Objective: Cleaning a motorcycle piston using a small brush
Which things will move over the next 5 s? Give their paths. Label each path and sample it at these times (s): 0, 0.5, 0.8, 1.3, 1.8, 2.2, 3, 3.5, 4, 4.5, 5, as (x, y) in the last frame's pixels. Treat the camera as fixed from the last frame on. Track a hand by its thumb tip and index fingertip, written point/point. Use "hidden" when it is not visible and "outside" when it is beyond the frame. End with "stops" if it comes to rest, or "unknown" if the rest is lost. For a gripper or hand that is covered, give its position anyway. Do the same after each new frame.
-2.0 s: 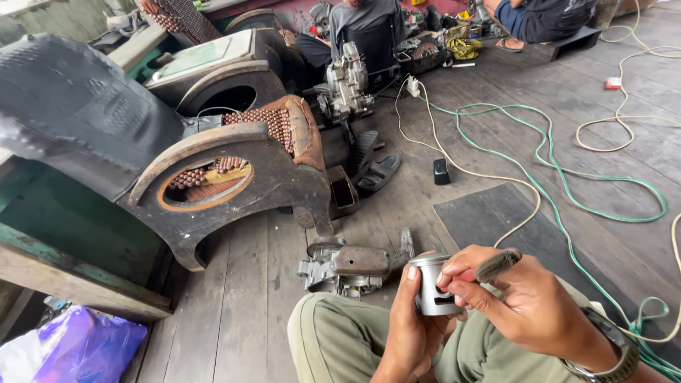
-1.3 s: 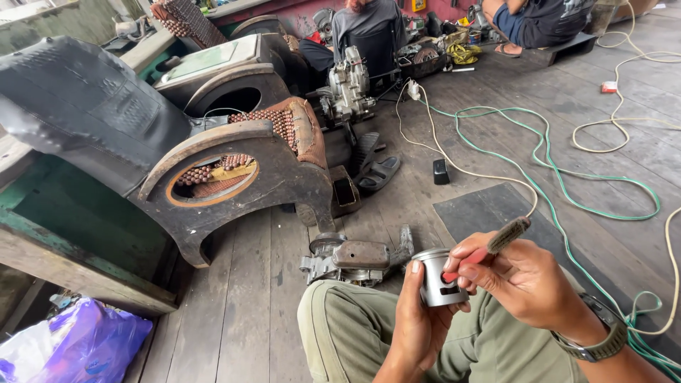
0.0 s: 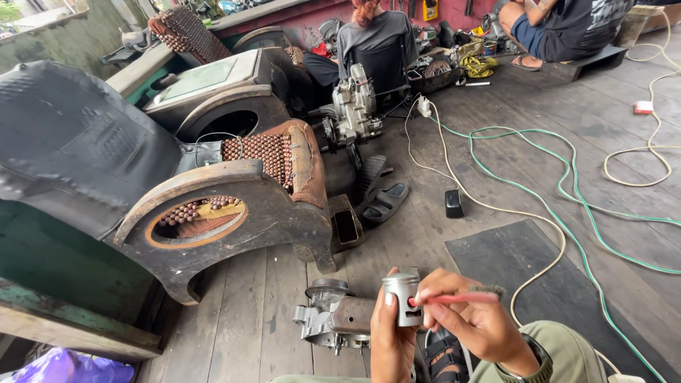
silver motorcycle piston: (404, 298) (405, 312) (404, 316) (402, 313) (394, 313) (397, 311) (407, 315) (414, 319) (413, 315) (408, 312) (405, 311)
small red-handled brush: (458, 298) (439, 311) (448, 312) (453, 319) (470, 287) (457, 294) (458, 292) (457, 299) (458, 288) (445, 290) (441, 292)
left hand: (388, 298)/(399, 271) (387, 309)/(400, 286) (390, 314)/(397, 289) (394, 314)/(392, 289) (399, 316)/(386, 290) (402, 313)/(394, 294) (407, 322)/(401, 293) (410, 324)/(405, 299) (412, 327)/(402, 292) (407, 326)/(395, 295) (403, 323)/(392, 292)
right hand: (433, 312)/(423, 299) (416, 322)/(419, 314) (422, 320)/(434, 319) (431, 326)/(426, 313) (460, 294)/(454, 279) (452, 299)/(448, 284) (454, 301)/(449, 285) (455, 308)/(450, 296) (459, 300)/(456, 287) (447, 297)/(445, 288) (444, 301)/(441, 289)

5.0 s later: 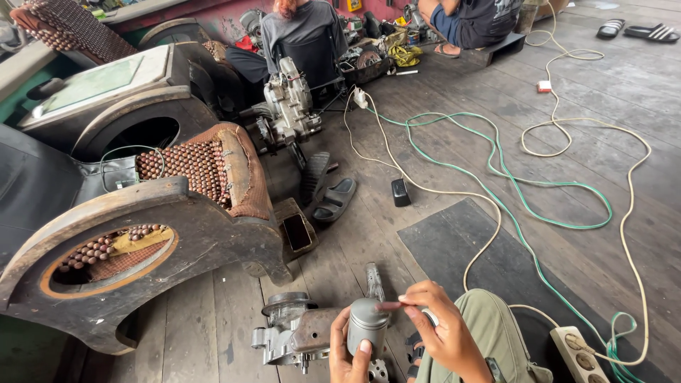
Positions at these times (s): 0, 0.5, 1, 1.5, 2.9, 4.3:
silver motorcycle piston: (367, 328) (367, 328) (366, 327) (365, 330) outside outside
small red-handled brush: (402, 305) (402, 305) (400, 308) (399, 310) (370, 372) (380, 353)
left hand: (367, 343)/(351, 307) (366, 343)/(353, 309) (364, 343)/(355, 307) (365, 346)/(354, 309) outside/(298, 369) outside/(311, 368)
right hand: (406, 314)/(402, 303) (406, 315)/(402, 306) (405, 317)/(400, 308) (404, 320)/(400, 310) outside/(369, 368) (388, 377)/(372, 352)

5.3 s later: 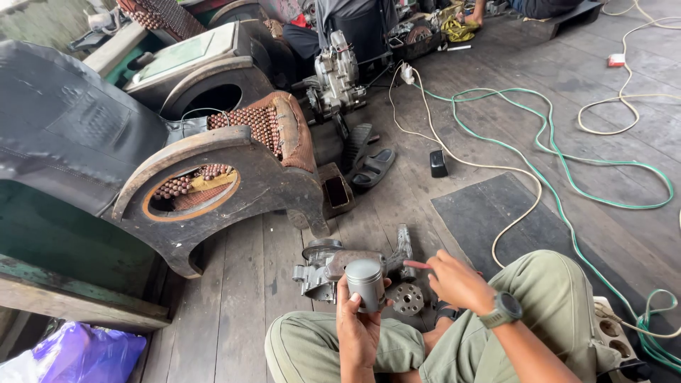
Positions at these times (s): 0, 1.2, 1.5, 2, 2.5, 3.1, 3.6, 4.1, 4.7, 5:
silver motorcycle piston: (364, 285) (374, 236) (367, 219) (362, 225) (380, 241) (394, 258) (396, 265) (400, 269) (437, 254) (473, 233)
small red-handled brush: (428, 266) (413, 158) (382, 131) (403, 154) (417, 199) (414, 236) (414, 243) (414, 248) (457, 232) (502, 199)
left hand: (357, 297)/(357, 266) (359, 247)/(383, 216) (352, 226)/(377, 202) (351, 230)/(371, 206) (369, 246)/(385, 221) (379, 264)/(384, 245) (387, 290)/(382, 273) (383, 287)/(391, 274) (419, 281)/(420, 262) (447, 264)/(454, 242)
right hand: (433, 276)/(432, 269) (431, 169)/(407, 154) (396, 141)/(376, 124) (412, 164)/(392, 148) (426, 210)/(406, 197) (401, 264)/(393, 233) (398, 263)/(394, 239) (399, 275)/(394, 241) (441, 253)/(431, 224) (483, 225)/(465, 202)

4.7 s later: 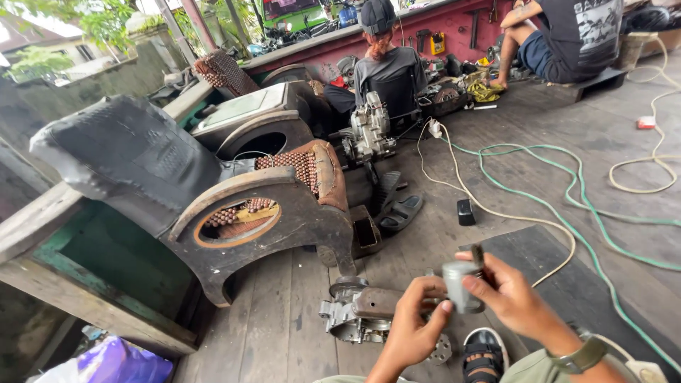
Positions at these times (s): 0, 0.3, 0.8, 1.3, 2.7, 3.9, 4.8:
silver motorcycle piston: (463, 286) (497, 266) (491, 279) (482, 267) (441, 271) (440, 305) (426, 311)
small red-handled brush: (482, 266) (523, 236) (507, 244) (495, 238) (460, 250) (470, 279) (455, 298)
left hand: (446, 308)/(447, 289) (472, 289)/(478, 269) (459, 301)/(472, 285) (475, 300)/(472, 275) (450, 288)/(422, 272) (454, 335)/(417, 310) (446, 336)/(419, 288)
right hand: (467, 285)/(457, 259) (506, 258)/(489, 238) (499, 262)/(475, 245) (485, 261)/(467, 239) (447, 284)/(444, 242) (481, 288)/(478, 277) (471, 305)/(463, 294)

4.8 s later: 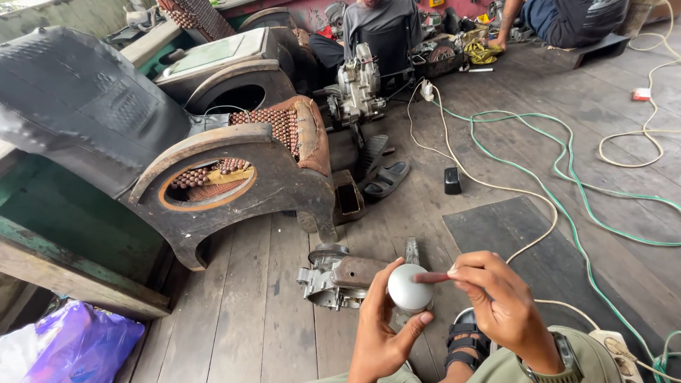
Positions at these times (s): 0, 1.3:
small red-handled brush: (443, 277) (432, 298)
right hand: (458, 284)/(453, 273) (455, 310)/(445, 295)

